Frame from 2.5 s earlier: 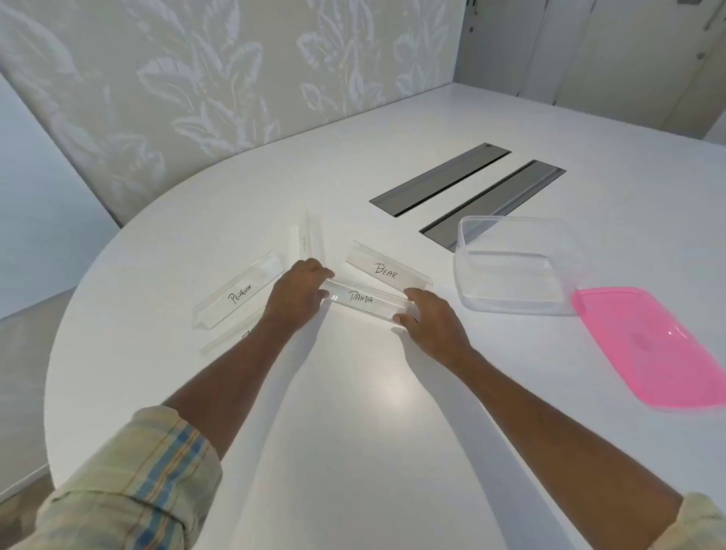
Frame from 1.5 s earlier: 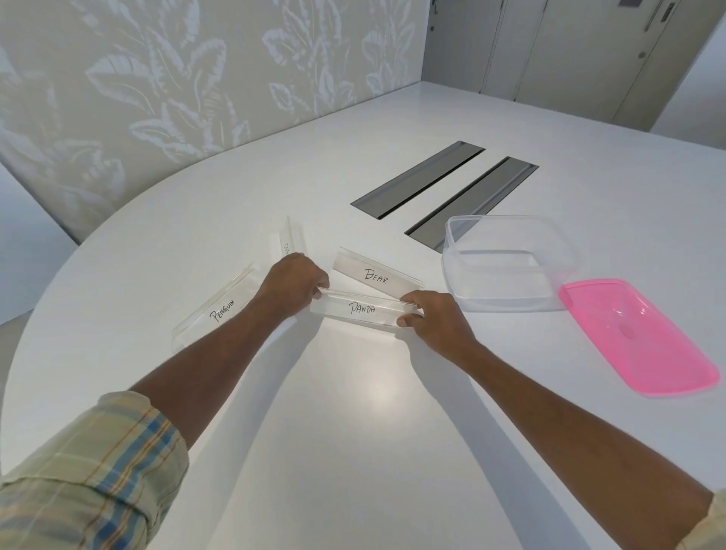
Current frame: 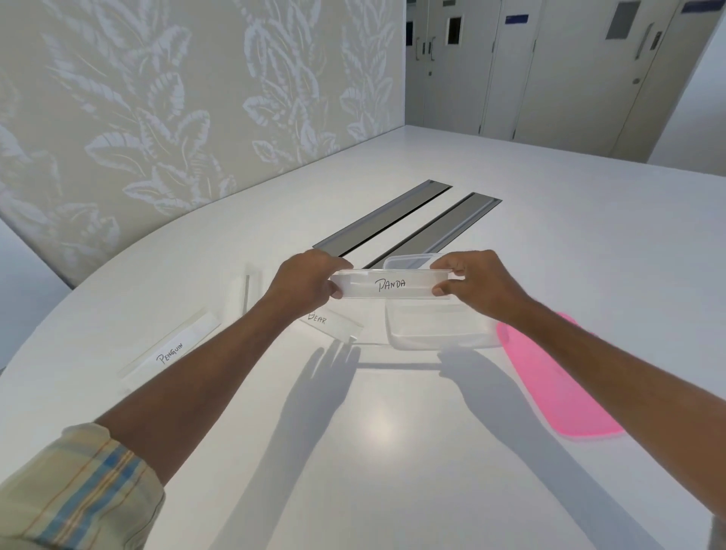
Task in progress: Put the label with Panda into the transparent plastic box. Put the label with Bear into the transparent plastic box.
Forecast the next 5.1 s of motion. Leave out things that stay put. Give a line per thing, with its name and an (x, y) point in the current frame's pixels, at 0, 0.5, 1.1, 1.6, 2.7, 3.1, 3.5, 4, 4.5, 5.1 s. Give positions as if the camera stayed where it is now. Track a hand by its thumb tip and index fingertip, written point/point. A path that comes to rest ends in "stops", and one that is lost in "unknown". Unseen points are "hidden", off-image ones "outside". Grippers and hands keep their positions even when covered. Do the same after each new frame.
Panda label: (392, 284) (439, 266) (436, 281) (435, 291) (430, 289) stops
Bear label: (323, 322) (323, 322) (323, 322) (323, 322) (323, 322) (323, 322) (318, 315) (316, 316) (325, 300) (400, 264)
left hand: (326, 288)/(349, 273) (381, 272)/(393, 263) (394, 289)/(400, 270) (393, 293)/(399, 280) (319, 258)/(329, 254) (287, 296)/(303, 279) (284, 311)/(301, 294) (279, 314)/(296, 296) (275, 294)/(299, 281) (341, 262)/(360, 253)
right hand: (441, 292)/(438, 275) (484, 276)/(479, 259) (474, 287)/(469, 271) (473, 295)/(466, 283) (400, 268)/(399, 266) (337, 313)/(340, 301) (334, 334)/(351, 324) (344, 324)/(350, 319) (357, 308)/(362, 298) (443, 279)/(438, 262)

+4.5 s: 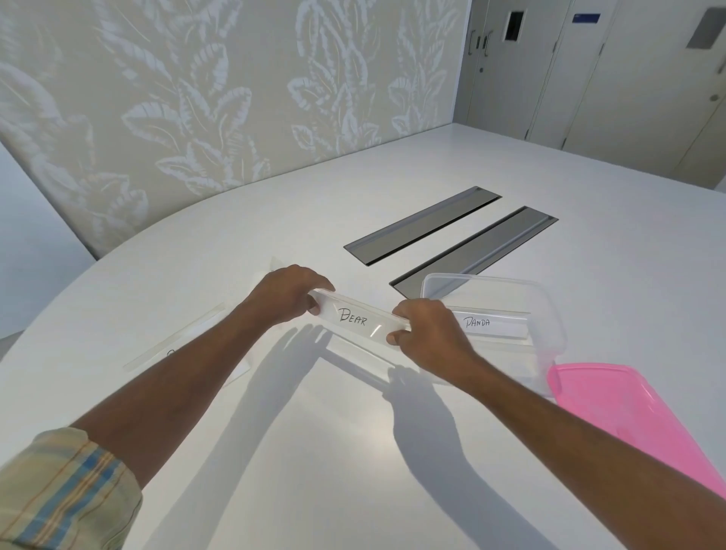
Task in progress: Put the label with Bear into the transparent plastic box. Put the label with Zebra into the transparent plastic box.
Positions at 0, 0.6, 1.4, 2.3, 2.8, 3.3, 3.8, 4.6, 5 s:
Bear label: (356, 319) (454, 292) (488, 304) (480, 320) stops
left hand: (300, 302)/(328, 291) (381, 278)/(403, 270) (440, 303)/(443, 287) (440, 316)/(442, 298) (405, 283)/(406, 277) (266, 326)/(264, 310) (149, 383)/(146, 362) (145, 429)/(145, 396) (144, 421)/(152, 387)
right hand: (391, 333)/(398, 321) (499, 315)/(496, 294) (531, 317)/(523, 300) (523, 324)/(513, 308) (488, 299)/(487, 291) (356, 314)/(351, 294) (249, 335)/(243, 317) (234, 369)/(218, 353) (243, 369)/(231, 360)

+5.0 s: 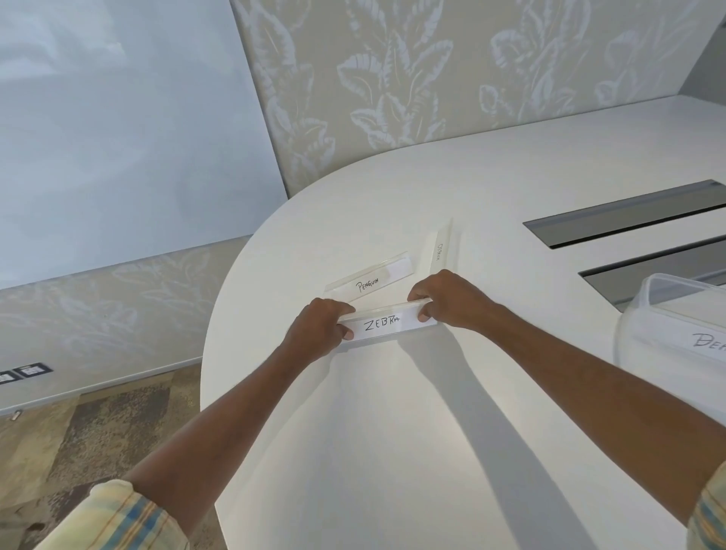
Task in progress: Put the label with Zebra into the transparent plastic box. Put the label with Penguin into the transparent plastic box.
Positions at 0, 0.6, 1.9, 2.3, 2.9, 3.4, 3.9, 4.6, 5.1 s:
Zebra label: (383, 321) (468, 307) outside outside (707, 342) stops
left hand: (344, 333)/(350, 308) (408, 307)/(429, 287) (692, 305)/(717, 294) (680, 321)/(696, 301) (659, 328)/(674, 308) (693, 306)/(697, 293) (609, 290)/(607, 275) (406, 284)/(397, 258) (349, 290)/(340, 263)
right hand: (430, 316)/(418, 305) (524, 313)/(513, 298) outside outside outside outside outside (498, 281)/(494, 261) (409, 268)/(403, 250)

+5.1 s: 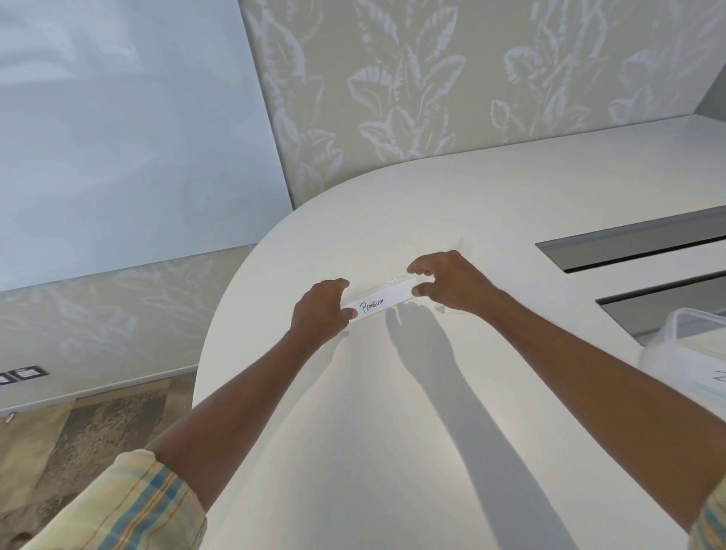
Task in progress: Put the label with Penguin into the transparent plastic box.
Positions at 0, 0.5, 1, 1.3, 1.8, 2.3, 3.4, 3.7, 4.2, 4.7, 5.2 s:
Penguin label: (380, 298) (377, 300) (376, 301) (380, 301) (423, 299) (540, 314) outside outside outside outside outside
left hand: (353, 312)/(344, 283) (350, 321)/(349, 311) (343, 322)/(349, 312) (343, 315)/(356, 296) (377, 302)/(397, 280) (472, 309)/(511, 298) outside (725, 356)/outside (703, 359)/(724, 341) (693, 359)/(709, 347) (724, 351)/outside
right hand: (417, 292)/(411, 271) (416, 293)/(398, 275) (415, 295)/(400, 281) (421, 297)/(408, 283) (477, 304)/(465, 289) (607, 336)/(586, 311) outside outside outside outside outside

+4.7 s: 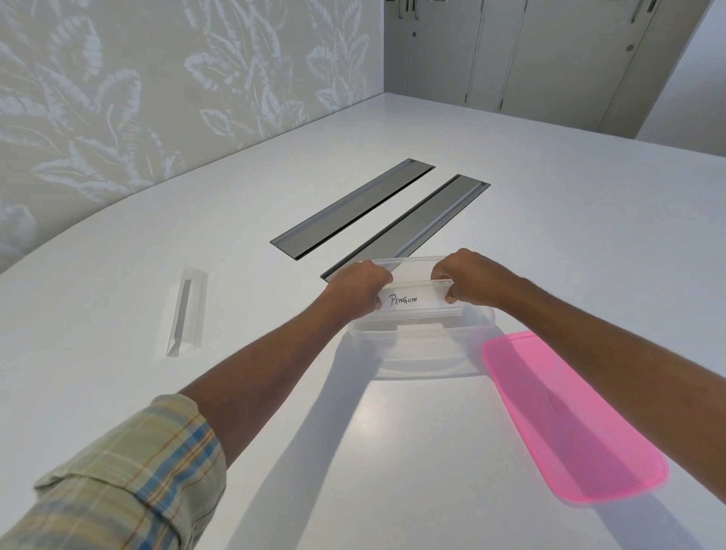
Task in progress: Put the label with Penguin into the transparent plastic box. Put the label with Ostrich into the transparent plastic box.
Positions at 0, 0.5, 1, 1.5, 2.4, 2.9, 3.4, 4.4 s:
Ostrich label: (186, 312) (186, 312) (186, 312) (183, 311) (178, 311) (180, 314) (180, 338) (185, 345)
left hand: (371, 300)/(380, 285) (377, 287)/(382, 269) (311, 274)/(315, 265) (195, 296)/(205, 282) (107, 324)/(132, 307) (125, 323)/(143, 296) (119, 336)/(142, 304) (98, 367)/(122, 352)
right hand: (458, 302)/(443, 287) (440, 296)/(433, 275) (368, 275)/(370, 265) (257, 298)/(264, 282) (149, 332)/(185, 320) (169, 340)/(184, 337) (194, 344)/(186, 346) (206, 351)/(196, 335)

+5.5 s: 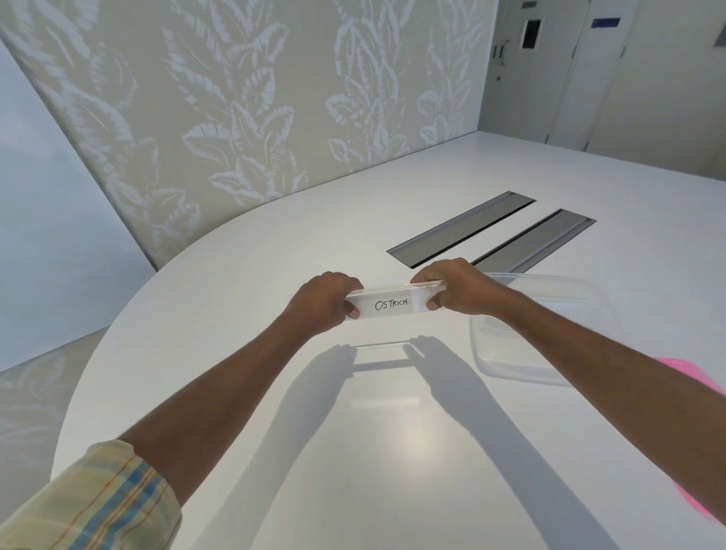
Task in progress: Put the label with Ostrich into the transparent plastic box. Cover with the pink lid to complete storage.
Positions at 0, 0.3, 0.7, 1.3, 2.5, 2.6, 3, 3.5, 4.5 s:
Ostrich label: (394, 302) (452, 289) (523, 279) (556, 284) (542, 305) stops
pink lid: (698, 397) (698, 397) (698, 397) (698, 397) (698, 397) (698, 397) (698, 397) (698, 397) outside
left hand: (346, 307)/(359, 294) (393, 292)/(414, 279) (459, 278)/(478, 274) (500, 284)/(513, 276) (496, 309)/(505, 289) (501, 310)/(507, 289) (567, 276)/(552, 274) (681, 365)/(680, 369) outside
right hand: (441, 307)/(420, 289) (499, 299)/(474, 280) (570, 293)/(545, 271) (603, 300)/(581, 281) (588, 310)/(568, 301) (586, 311)/(566, 297) (598, 290)/(596, 272) outside outside

